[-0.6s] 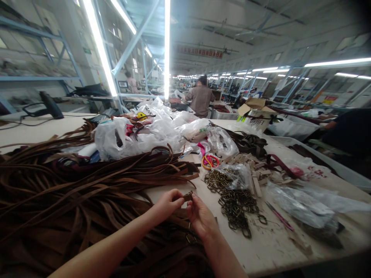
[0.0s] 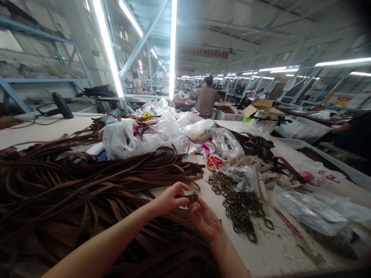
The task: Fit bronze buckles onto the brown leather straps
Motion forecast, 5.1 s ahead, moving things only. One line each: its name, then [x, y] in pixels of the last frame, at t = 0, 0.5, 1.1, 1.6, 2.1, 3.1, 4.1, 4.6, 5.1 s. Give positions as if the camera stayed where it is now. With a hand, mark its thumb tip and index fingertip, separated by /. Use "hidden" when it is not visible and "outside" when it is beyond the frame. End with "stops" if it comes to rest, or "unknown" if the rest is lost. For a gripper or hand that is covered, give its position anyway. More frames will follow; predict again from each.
brown leather strap: [189, 198] [179, 196] [175, 199] [180, 201] [188, 205] [193, 209] hidden hidden hidden
bronze buckle: [194, 197] [183, 198] [180, 198] [184, 200] [181, 204] hidden hidden hidden hidden
brown leather strap: hidden hidden hidden hidden hidden [188, 194] [182, 194] [177, 194] [180, 201]
bronze buckle: hidden hidden hidden hidden hidden hidden [183, 203] [189, 197] [186, 201]
left hand: [188, 202]/[188, 192] [185, 196]/[186, 196] [178, 196]/[177, 197] [182, 198]/[181, 198] [184, 211]/[184, 200] [179, 193]/[183, 191] [183, 199]/[181, 196] [177, 195]/[175, 197] [184, 204]/[187, 200]
right hand: [195, 197]/[191, 196] [181, 197]/[183, 199] [178, 200]/[181, 202] [183, 200]/[183, 203] [198, 203]/[198, 201] [203, 207]/[199, 206] [188, 205]/[186, 200] [192, 196]/[192, 196] [181, 201]/[182, 203]

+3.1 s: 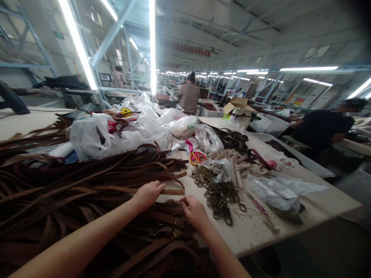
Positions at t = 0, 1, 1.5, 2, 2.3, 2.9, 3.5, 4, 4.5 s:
brown leather strap: [169, 192] [162, 192] [157, 192] [159, 199] [161, 195] [156, 199] [169, 207] [170, 204] hidden
bronze buckle: hidden [163, 201] [168, 194] [165, 198] [163, 197] [158, 198] [166, 207] [167, 204] hidden
left hand: [159, 191]/[165, 188] [161, 197]/[160, 194] [155, 194]/[155, 195] [163, 202]/[166, 197] [159, 195]/[159, 196] [154, 198]/[152, 201] [164, 217]/[163, 206] [158, 196]/[158, 190] [158, 194]/[162, 191]
right hand: [184, 202]/[180, 202] [167, 202]/[165, 197] [170, 193]/[172, 193] [160, 198]/[162, 201] [159, 196]/[162, 200] [156, 198]/[158, 201] [175, 202]/[177, 199] [180, 207]/[178, 207] [189, 194]/[191, 190]

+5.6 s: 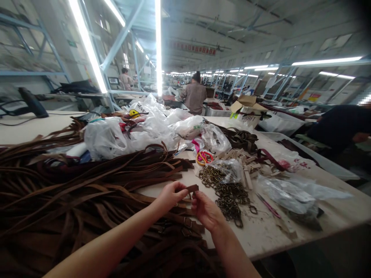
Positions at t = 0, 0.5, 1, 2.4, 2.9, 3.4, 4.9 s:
brown leather strap: [190, 189] [185, 186] [189, 197] [190, 202] [184, 207] hidden hidden
bronze buckle: [191, 195] [189, 193] [191, 199] [185, 203] [185, 206] hidden hidden
brown leather strap: hidden hidden hidden hidden [170, 186] [203, 205] [193, 195]
left hand: [188, 191]/[187, 192] [184, 188]/[183, 192] [187, 195]/[189, 194] [186, 208]/[185, 203] [164, 186]/[164, 187] [195, 212]/[199, 210] [194, 199]/[188, 203]
right hand: [195, 191]/[196, 192] [193, 193]/[192, 194] [188, 196]/[188, 198] [196, 200]/[197, 197] [201, 202]/[202, 195] [208, 209]/[204, 214] [197, 196]/[196, 198]

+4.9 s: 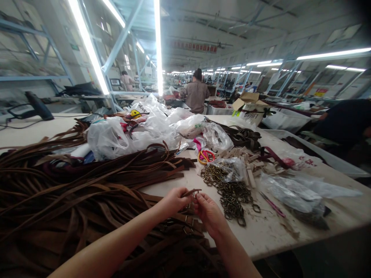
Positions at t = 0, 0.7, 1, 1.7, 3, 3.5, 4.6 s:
brown leather strap: [190, 192] [200, 202] [196, 204] [190, 192] [172, 206] [172, 206] hidden
bronze buckle: [195, 195] [203, 196] [196, 201] [188, 200] [180, 200] [180, 200] hidden
brown leather strap: hidden hidden hidden hidden hidden [163, 179] [180, 183]
left hand: [194, 197]/[189, 202] [195, 199]/[188, 219] [193, 205]/[194, 203] [189, 191]/[184, 195] [163, 197]/[159, 202] [152, 185]/[153, 184] [181, 186]/[178, 191]
right hand: [197, 195]/[197, 196] [206, 197]/[206, 198] [198, 201]/[198, 204] [189, 194]/[190, 197] [205, 196]/[204, 190] [182, 208]/[177, 206] [192, 171]/[191, 177]

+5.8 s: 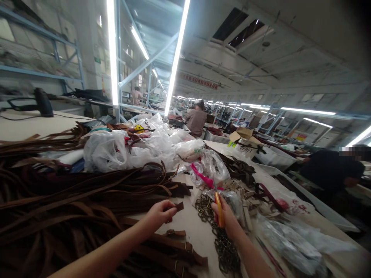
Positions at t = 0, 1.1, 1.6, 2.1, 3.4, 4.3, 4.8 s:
orange and red handled scissors: [219, 204] [190, 244] [192, 246] hidden [197, 185] stops
brown leather strap: [177, 207] [174, 215] [178, 221] [177, 227] [181, 238] [183, 240] [175, 220]
bronze buckle: hidden hidden hidden hidden hidden [208, 226] [189, 224]
left hand: [179, 210]/[175, 212] [178, 218]/[175, 223] [181, 222]/[178, 228] [178, 230]/[177, 235] [178, 240]/[173, 245] [181, 239]/[176, 244] [178, 222]/[175, 226]
right hand: [213, 202]/[213, 194] [179, 250]/[180, 233] [181, 249]/[181, 234] unknown

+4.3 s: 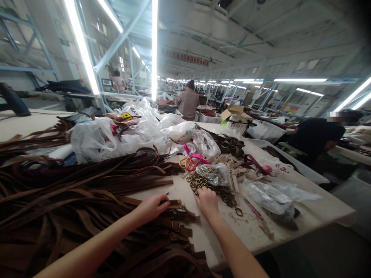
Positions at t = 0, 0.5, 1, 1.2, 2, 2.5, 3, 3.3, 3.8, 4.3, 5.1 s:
brown leather strap: [172, 203] [162, 189] [159, 187] [160, 188] [163, 191] [166, 194] [160, 183] [150, 189] [151, 199] [160, 207] [146, 212]
bronze buckle: [197, 192] [176, 190] [164, 194] [164, 193] [173, 189] [168, 193] [157, 191] [152, 192] [153, 198] [158, 209] hidden
left hand: [170, 203]/[167, 207] [164, 189]/[163, 193] [161, 189]/[159, 195] [161, 190]/[160, 196] [163, 192]/[162, 195] [165, 194]/[165, 195] [157, 186]/[157, 188] [150, 190]/[149, 191] [150, 200]/[149, 200] [159, 213]/[156, 207] [128, 195]/[130, 195]
right hand: [199, 195]/[199, 195] [180, 191]/[181, 192] [166, 192]/[166, 195] [163, 194]/[165, 198] [173, 187]/[175, 187] [167, 193]/[170, 192] [156, 189]/[159, 190] [151, 192]/[155, 193] [152, 199]/[155, 200] [162, 205]/[167, 199] [154, 214]/[153, 209]

